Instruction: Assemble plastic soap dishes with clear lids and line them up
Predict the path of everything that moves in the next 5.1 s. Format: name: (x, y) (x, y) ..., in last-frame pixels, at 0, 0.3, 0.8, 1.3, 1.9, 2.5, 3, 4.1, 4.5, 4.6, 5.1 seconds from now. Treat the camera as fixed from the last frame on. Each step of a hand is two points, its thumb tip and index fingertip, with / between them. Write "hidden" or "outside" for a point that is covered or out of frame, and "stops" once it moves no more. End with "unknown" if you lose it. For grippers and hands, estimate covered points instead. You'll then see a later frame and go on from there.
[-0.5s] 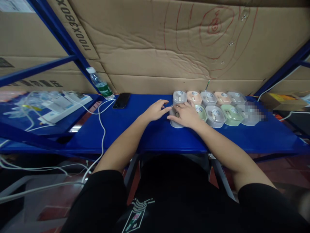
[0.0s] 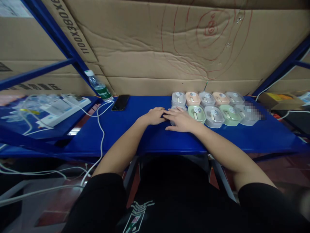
clear plastic lid: (177, 115) (178, 114) (179, 115) (179, 115) (179, 115) (177, 114) (169, 118) (176, 102) (166, 87) (151, 85) (136, 99)
gray slotted soap dish insert: (176, 119) (177, 119) (179, 117) (179, 117) (179, 117) (177, 118) (169, 121) stops
left hand: (167, 117)/(168, 114) (167, 121)/(168, 113) (169, 120)/(167, 111) (165, 113)/(160, 102) (166, 117)/(161, 107) (164, 113)/(162, 105) (167, 114)/(167, 105) (172, 113)/(169, 94) (163, 102)/(156, 99) (153, 98)/(147, 97) (145, 104)/(137, 105)
right hand: (166, 127)/(162, 116) (167, 129)/(162, 118) (195, 88)/(191, 85) (225, 81)/(209, 83) (217, 83)/(206, 84) (171, 118)/(173, 109) (172, 127)/(166, 114) (187, 93)/(185, 97) (184, 96)/(186, 88) (180, 100)/(183, 90) (171, 117)/(169, 106)

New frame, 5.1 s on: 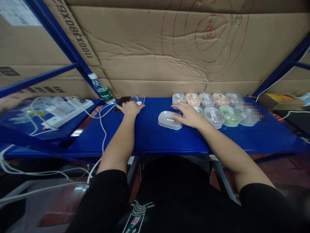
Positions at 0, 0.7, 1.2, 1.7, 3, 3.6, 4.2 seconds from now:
gray slotted soap dish insert: (170, 120) (171, 111) (173, 104) (153, 94) (151, 100) (149, 101) (148, 101)
cream soap dish base: hidden hidden (174, 108) (177, 107) (176, 109) (176, 109) (183, 103)
left hand: (146, 105)/(138, 106) (172, 117)/(171, 105) (172, 115)/(172, 101) (149, 90)/(159, 99) (161, 111)/(152, 100) (159, 109)/(153, 100) (178, 115)/(182, 115)
right hand: (171, 118)/(170, 107) (171, 116)/(170, 107) (172, 111)/(179, 90) (174, 110)/(185, 87) (171, 112)/(180, 89) (171, 112)/(179, 89) unknown

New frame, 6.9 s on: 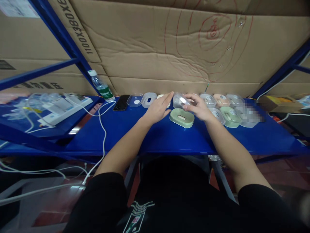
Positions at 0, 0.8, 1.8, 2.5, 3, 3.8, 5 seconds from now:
clear plastic lid: (183, 101) (127, 82) (136, 99) stops
green slotted soap dish insert: (182, 118) (182, 118) (181, 118) (179, 116) (183, 110) (185, 102) (185, 97)
cream soap dish base: hidden hidden hidden hidden (181, 114) (161, 98) (167, 100)
left hand: (172, 109)/(175, 93) (135, 91)/(133, 89) (141, 104)/(139, 101) (172, 117)/(170, 100) (173, 116)/(179, 99) (162, 105)/(157, 96) (180, 116)/(178, 106)
right hand: (182, 107)/(181, 99) (181, 102)/(182, 100) (176, 116)/(176, 108) (176, 122)/(173, 110) (181, 101)/(174, 104) (188, 93)/(184, 97) (189, 93)/(184, 92)

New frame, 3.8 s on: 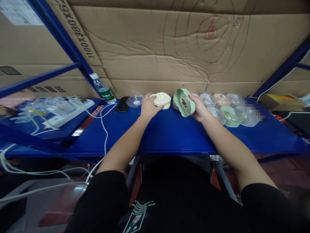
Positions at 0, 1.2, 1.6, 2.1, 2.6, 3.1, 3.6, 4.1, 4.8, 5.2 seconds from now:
green slotted soap dish insert: (184, 102) (184, 98) (170, 84) (148, 94) (150, 99) stops
left hand: (162, 106)/(157, 97) (180, 116)/(177, 106) (164, 101)/(165, 101) (147, 103)/(150, 102) (145, 104)/(148, 102) (144, 103)/(146, 100) (145, 103)/(146, 101) (147, 104)/(149, 102) (148, 105)/(149, 104) (149, 104)/(150, 105)
right hand: (187, 93)/(183, 98) (187, 94)/(183, 93) (178, 107)/(181, 96) (178, 113)/(180, 99) (177, 115)/(178, 102) stops

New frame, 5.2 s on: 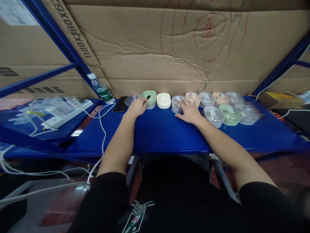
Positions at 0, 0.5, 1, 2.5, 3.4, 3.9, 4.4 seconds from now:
clear plastic lid: (178, 102) (178, 102) (178, 106) (178, 100) (128, 93) (132, 100) (133, 100)
gray slotted soap dish insert: (178, 105) (178, 105) (178, 108) (175, 114) (175, 114) (175, 114) (170, 117)
left hand: (147, 104)/(148, 104) (150, 108)/(149, 104) (149, 107)/(148, 102) (169, 111)/(172, 96) (132, 99)/(126, 96) (139, 102)/(131, 99) (139, 102)/(136, 100)
right hand: (176, 115)/(177, 102) (176, 115)/(176, 101) (174, 115)/(176, 102) (193, 94)/(185, 97) (172, 113)/(173, 101) (171, 115)/(171, 105) (169, 124)/(171, 109)

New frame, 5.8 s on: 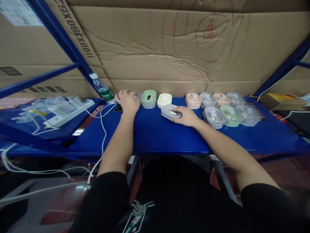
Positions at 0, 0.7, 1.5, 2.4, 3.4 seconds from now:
gray slotted soap dish insert: (171, 113) (179, 96) (176, 108) (176, 105) (174, 112)
cream soap dish base: hidden (178, 105) (174, 99) (175, 99) (165, 99)
left hand: (138, 97)/(137, 94) (170, 112)/(175, 98) (169, 112)/(169, 98) (166, 103)/(161, 105) (168, 107)/(163, 104)
right hand: (171, 122)/(170, 113) (190, 91)/(176, 101) (187, 93)/(180, 98) (182, 102)/(182, 90) (175, 120)/(175, 96)

